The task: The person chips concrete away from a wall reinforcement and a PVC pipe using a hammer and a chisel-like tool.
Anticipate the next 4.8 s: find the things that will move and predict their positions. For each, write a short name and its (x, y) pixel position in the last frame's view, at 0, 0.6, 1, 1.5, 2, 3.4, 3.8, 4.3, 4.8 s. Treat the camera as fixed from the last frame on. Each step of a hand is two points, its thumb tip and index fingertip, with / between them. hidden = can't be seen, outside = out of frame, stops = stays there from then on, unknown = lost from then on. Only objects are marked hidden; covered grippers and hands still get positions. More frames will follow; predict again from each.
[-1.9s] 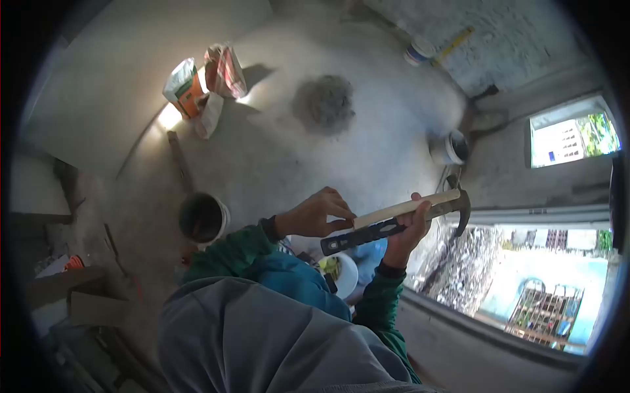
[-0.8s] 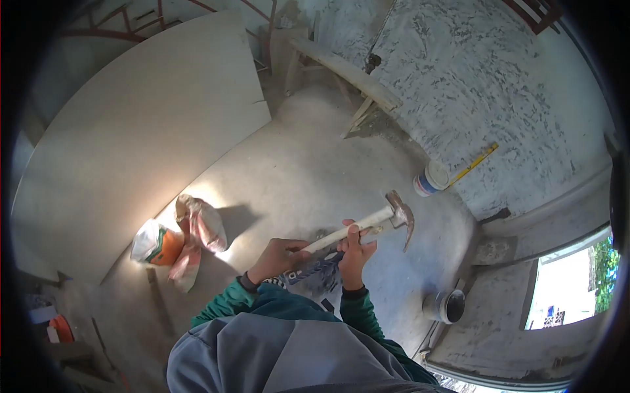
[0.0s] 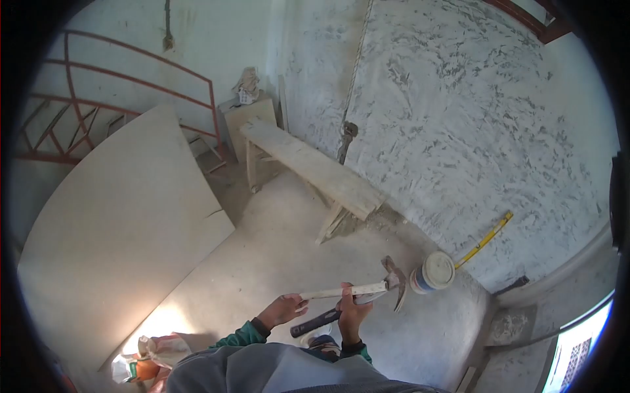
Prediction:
claw hammer with dark grip: (362, 300) (434, 184) (438, 142) (425, 122) (386, 122) (330, 108) (329, 110) stops
white pipe-handled chisel tool: (342, 292) (423, 188) (429, 141) (384, 120) (348, 105) (333, 100) (339, 101) stops
left hand: (296, 293)/(297, 295) (394, 196)/(397, 198) (419, 146)/(415, 143) (391, 126)/(388, 130) (351, 108)/(347, 111) (329, 97)/(331, 98) (334, 98)/(337, 100) stops
right hand: (353, 286)/(352, 285) (423, 180)/(424, 182) (431, 139)/(431, 140) (419, 120)/(421, 123) (385, 121)/(387, 124) (327, 104)/(325, 107) (328, 106)/(326, 109) stops

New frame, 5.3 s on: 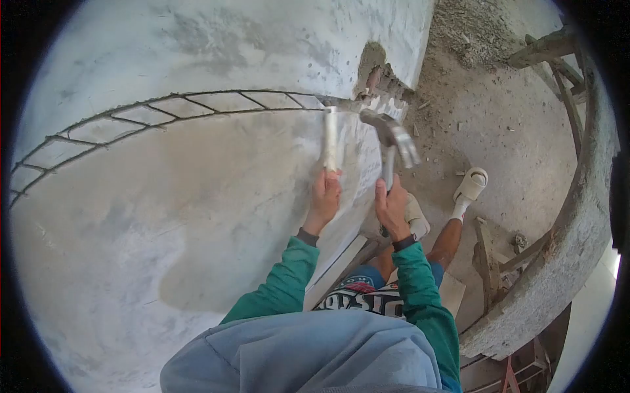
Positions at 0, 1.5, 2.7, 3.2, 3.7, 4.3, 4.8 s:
claw hammer with dark grip: (389, 167) (402, 182) (393, 173) (416, 159) (394, 175) (412, 161) (390, 167)
white pipe-handled chisel tool: (331, 147) (331, 143) (327, 147) (360, 149) (329, 146) (361, 192) (333, 150)
left hand: (337, 171)/(332, 166) (332, 166)/(328, 157) (330, 171)/(330, 165) (359, 184)/(360, 172) (331, 170)/(333, 164) (354, 211)/(350, 206) (326, 177)/(322, 166)
right hand: (378, 178)/(383, 181) (371, 186)/(373, 179) (372, 184)/(375, 174) (405, 173)/(404, 173) (369, 185)/(374, 177) (403, 171)/(403, 172) (379, 179)/(376, 177)

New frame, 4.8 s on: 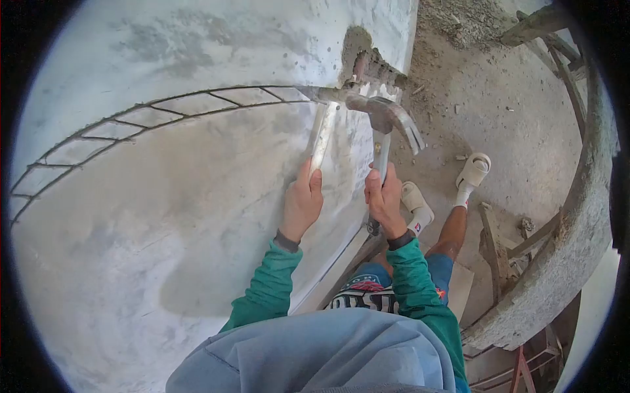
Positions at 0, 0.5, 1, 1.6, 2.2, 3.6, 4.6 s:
claw hammer with dark grip: (384, 155) (405, 165) (417, 150) (396, 153) (396, 160) (410, 147) (401, 147)
white pipe-handled chisel tool: (322, 142) (319, 137) (346, 150) (335, 125) (340, 124) (340, 125) (352, 127)
left hand: (316, 172)/(312, 160) (315, 165)/(319, 164) (334, 171)/(327, 162) (334, 150)/(337, 151) (338, 146)/(345, 144) (340, 148)/(344, 148) (349, 147)/(343, 145)
right hand: (374, 169)/(371, 168) (381, 178)/(383, 170) (401, 159)/(400, 166) (384, 165)/(384, 164) (369, 165)/(377, 160) (397, 158)/(399, 161) (392, 155)/(395, 158)

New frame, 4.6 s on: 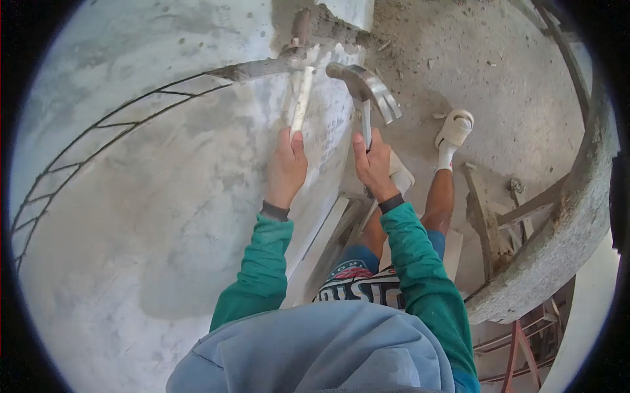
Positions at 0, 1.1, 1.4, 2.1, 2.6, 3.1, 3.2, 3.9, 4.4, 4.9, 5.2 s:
claw hammer with dark grip: (366, 123) (378, 122) (371, 116) (370, 109) (368, 117) (352, 109) (365, 115) (342, 117) (367, 127) (337, 243) (316, 241)
white pipe-handled chisel tool: (300, 106) (302, 97) (296, 100) (299, 93) (297, 106) (291, 101) (295, 107) (291, 115) (235, 166) (192, 162) (197, 153)
left hand: (300, 133)/(293, 131) (301, 121)/(292, 116) (299, 125)/(298, 127) (300, 117)/(304, 123) (299, 133)/(306, 142) (291, 122)/(308, 131) (293, 120)/(315, 132) (290, 143)/(298, 152) (240, 218)/(254, 212) (199, 211)/(225, 206) (204, 201)/(233, 197)
right hand: (355, 135)/(361, 136) (369, 133)/(366, 137) (360, 131)/(361, 130) (356, 119)/(358, 128) (353, 131)/(357, 139) (341, 125)/(347, 126) (350, 127)/(353, 130) (333, 131)/(335, 133) (357, 162)/(355, 163) (240, 263)/(263, 232) (256, 264)/(279, 245)

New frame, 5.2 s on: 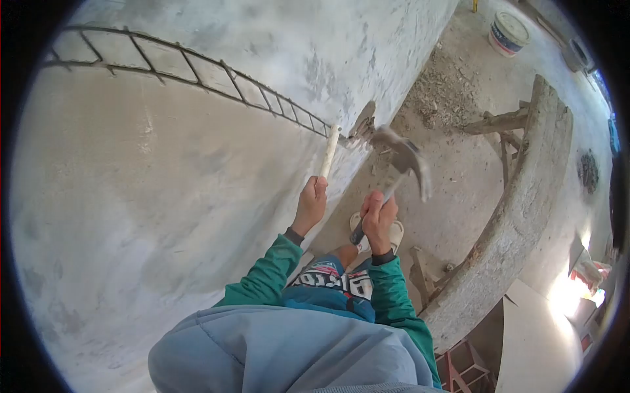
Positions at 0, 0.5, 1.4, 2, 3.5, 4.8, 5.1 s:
claw hammer with dark grip: (392, 189) (401, 192) (363, 169) (392, 193) (403, 180) (386, 163) (380, 152)
white pipe-handled chisel tool: (328, 158) (328, 160) (325, 162) (327, 180) (337, 180) (328, 159) (326, 161)
left hand: (323, 178)/(324, 186) (328, 180)/(328, 181) (323, 181)/(313, 178) (321, 205)/(313, 208) (329, 190)/(341, 207) (327, 182)/(340, 191) (327, 181)/(339, 190)
right hand: (378, 189)/(369, 197) (390, 200)/(387, 206) (358, 182)/(367, 187) (385, 204)/(384, 212) (393, 186)/(391, 193) (361, 175)/(367, 177) (360, 164)/(368, 169)

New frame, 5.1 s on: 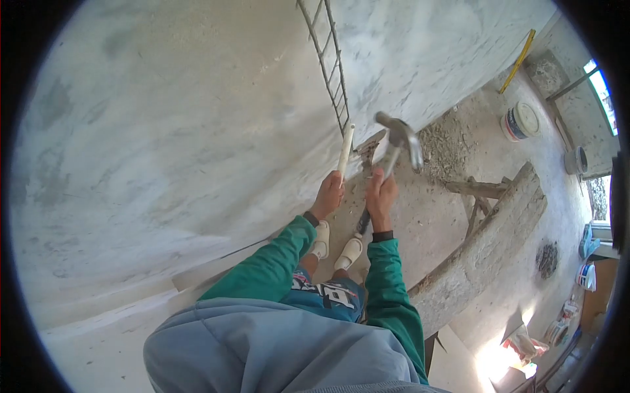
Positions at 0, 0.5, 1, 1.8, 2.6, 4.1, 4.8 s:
claw hammer with dark grip: (390, 165) (379, 179) (367, 162) (363, 161) (397, 247) (385, 189) (376, 196)
white pipe-handled chisel tool: (344, 156) (343, 156) (337, 154) (331, 151) (357, 172) (339, 181) (341, 162)
left hand: (338, 172)/(344, 183) (336, 171)/(342, 182) (328, 169)/(328, 173) (325, 168)/(319, 166) (346, 189)/(346, 201) (327, 193)/(325, 203) (333, 176)/(324, 181)
right hand: (374, 167)/(375, 174) (373, 180)/(372, 179) (367, 173)/(378, 179) (365, 170)/(375, 173) (391, 250)/(389, 256) (376, 190)/(376, 193) (372, 195)/(365, 201)

